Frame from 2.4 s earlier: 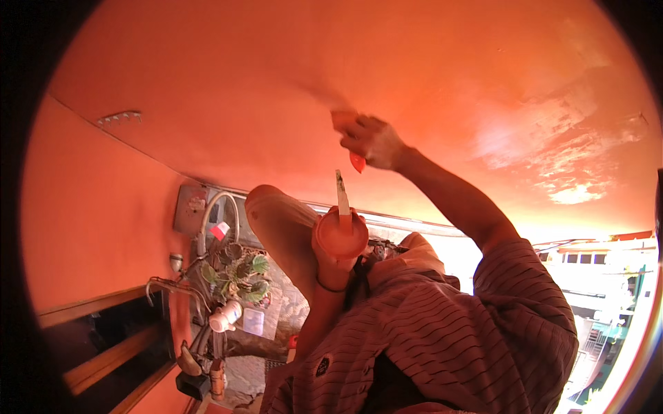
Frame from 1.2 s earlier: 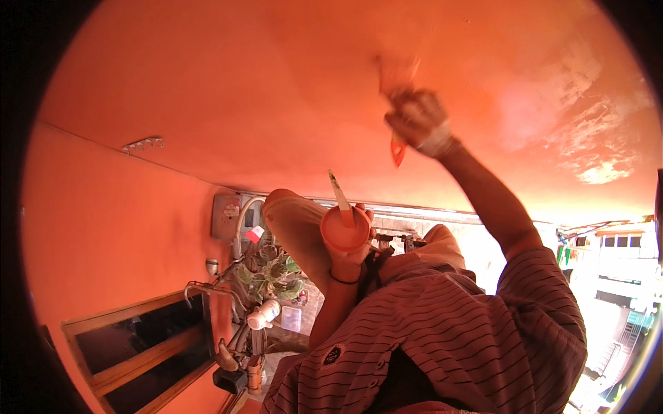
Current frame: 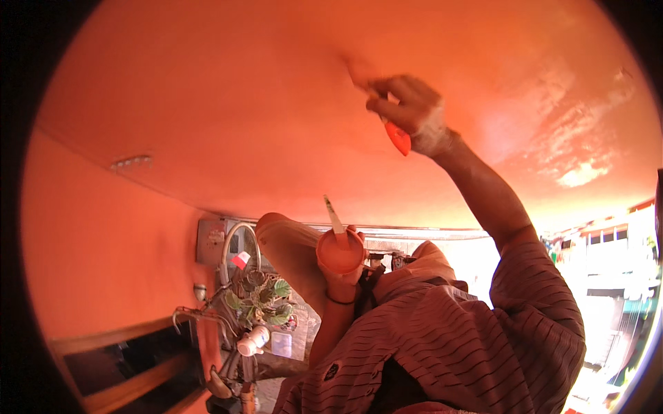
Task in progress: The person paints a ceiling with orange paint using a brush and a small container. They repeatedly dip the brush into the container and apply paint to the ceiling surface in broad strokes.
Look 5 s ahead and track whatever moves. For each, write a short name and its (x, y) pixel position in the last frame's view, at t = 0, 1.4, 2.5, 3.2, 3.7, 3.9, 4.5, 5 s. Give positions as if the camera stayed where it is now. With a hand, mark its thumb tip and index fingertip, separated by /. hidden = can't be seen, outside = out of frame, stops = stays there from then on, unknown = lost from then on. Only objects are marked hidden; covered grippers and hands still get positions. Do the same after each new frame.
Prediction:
orange-handled paintbrush: (379, 106) (521, 88) (560, 80) (549, 62) (462, 86) (574, 40) (422, 92) (429, 124)
small paint cup with stir stick: (341, 252) (322, 245) (328, 245) (332, 245) stops
right hand: (386, 118)/(380, 112) (516, 105)/(520, 98) (551, 80)/(556, 78) (545, 61)/(547, 56) (462, 94)/(462, 89) (543, 5)/(550, 13) (421, 98)/(420, 94) (430, 144)/(430, 139)

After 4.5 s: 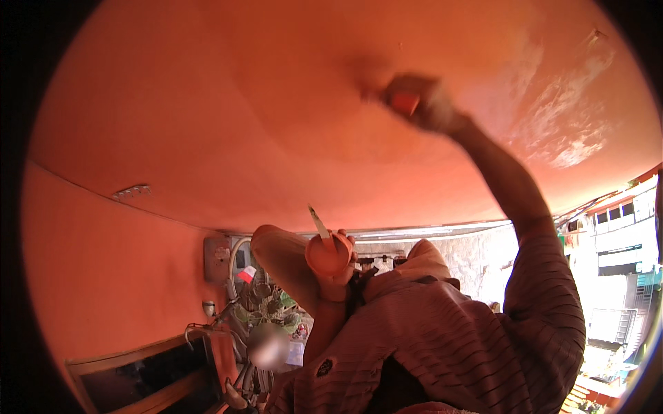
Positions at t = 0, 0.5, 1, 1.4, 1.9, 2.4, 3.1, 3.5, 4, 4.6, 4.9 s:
orange-handled paintbrush: (386, 97) (403, 126) (388, 187) (435, 126) (369, 177) (382, 143) (439, 226) (459, 214) (537, 90) (462, 174) (513, 131)
small paint cup with stir stick: (328, 254) (327, 258) (325, 258) (323, 257) (326, 259) (328, 258) (314, 252) stops
right hand: (387, 103)/(384, 99) (406, 146)/(405, 141) (389, 201)/(387, 197) (433, 137)/(432, 129) (369, 192)/(368, 188) (388, 155)/(382, 149) (458, 219)/(449, 220) (459, 231)/(456, 222) (531, 98)/(530, 103) (460, 181)/(462, 187) (512, 144)/(513, 140)

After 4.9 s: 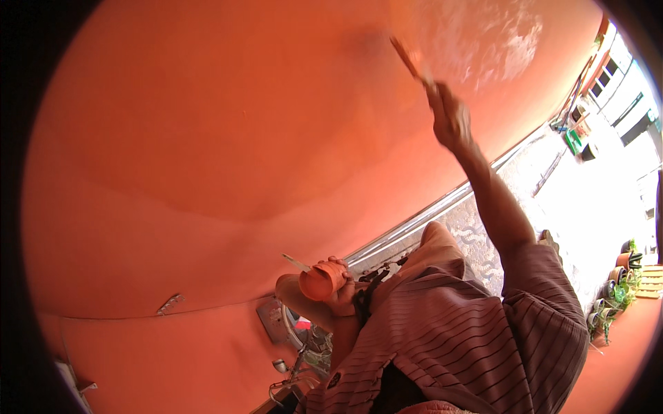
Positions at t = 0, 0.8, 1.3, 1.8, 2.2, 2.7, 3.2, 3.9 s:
orange-handled paintbrush: (422, 80) (407, 157) (390, 78) (402, 176) (405, 141) (387, 164) (370, 137) (371, 155)
right hand: (428, 94)/(429, 88) (406, 161)/(415, 166) (398, 89)/(402, 92) (407, 178)/(412, 183) (402, 142)/(407, 153) (391, 172)/(393, 169) (373, 145)/(374, 158) (370, 168)/(373, 176)

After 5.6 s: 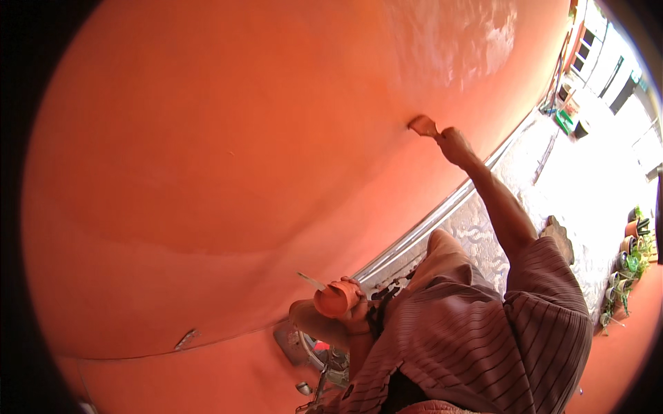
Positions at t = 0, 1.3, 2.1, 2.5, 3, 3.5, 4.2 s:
orange-handled paintbrush: (435, 135) (381, 238) (389, 215) (376, 217) (333, 275) (333, 285) (338, 268)
small paint cup with stir stick: (336, 300) (350, 287) (352, 286) stops
left hand: (326, 293)/(333, 281) (333, 289)/(342, 274) stops
right hand: (436, 139)/(445, 148) (377, 235)/(380, 235) (393, 202)/(393, 204) (378, 205)/(376, 209) (331, 277)/(328, 268) (331, 291)/(328, 284) (335, 268)/(331, 262)

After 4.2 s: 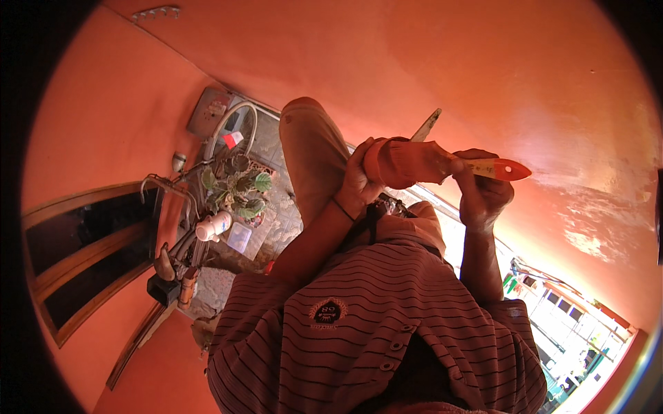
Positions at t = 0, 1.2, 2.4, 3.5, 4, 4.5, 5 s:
orange-handled paintbrush: (456, 166) (439, 171) (447, 164) outside outside (372, 47) outside
small paint cup with stir stick: (387, 162) (388, 163) (387, 162) (351, 118) (326, 120) (298, 129) (298, 128)
left hand: (371, 138)/(390, 138) (369, 139)/(390, 140) (361, 141)/(388, 137) (320, 115)/(340, 100) (285, 121)/(307, 103) (261, 131)/(281, 110) (262, 127)/(271, 112)
right hand: (455, 163)/(459, 154) (437, 172)/(437, 168) (463, 159)/(453, 155) outside outside (375, 59)/(371, 52) outside

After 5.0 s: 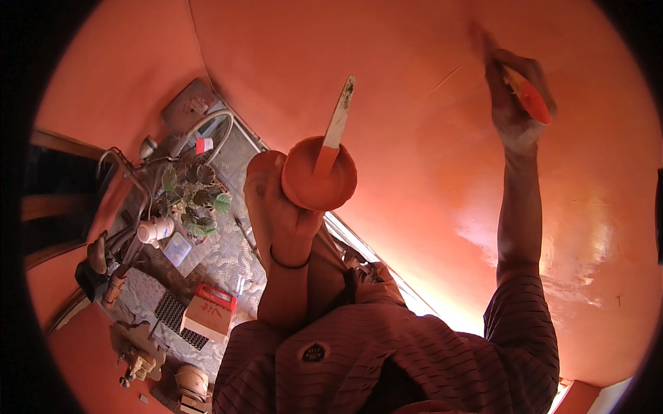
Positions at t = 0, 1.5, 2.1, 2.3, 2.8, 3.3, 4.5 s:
orange-handled paintbrush: (506, 72) (422, 141) (462, 66) (500, 32) (403, 82) outside (385, 46)
left hand: (282, 159)/(297, 148) (282, 158)/(308, 146) stops
right hand: (477, 74)/(481, 65) (430, 133)/(427, 125) (472, 64)/(466, 51) (485, 34)/(484, 24) (399, 91)/(397, 84) outside (392, 49)/(385, 41)

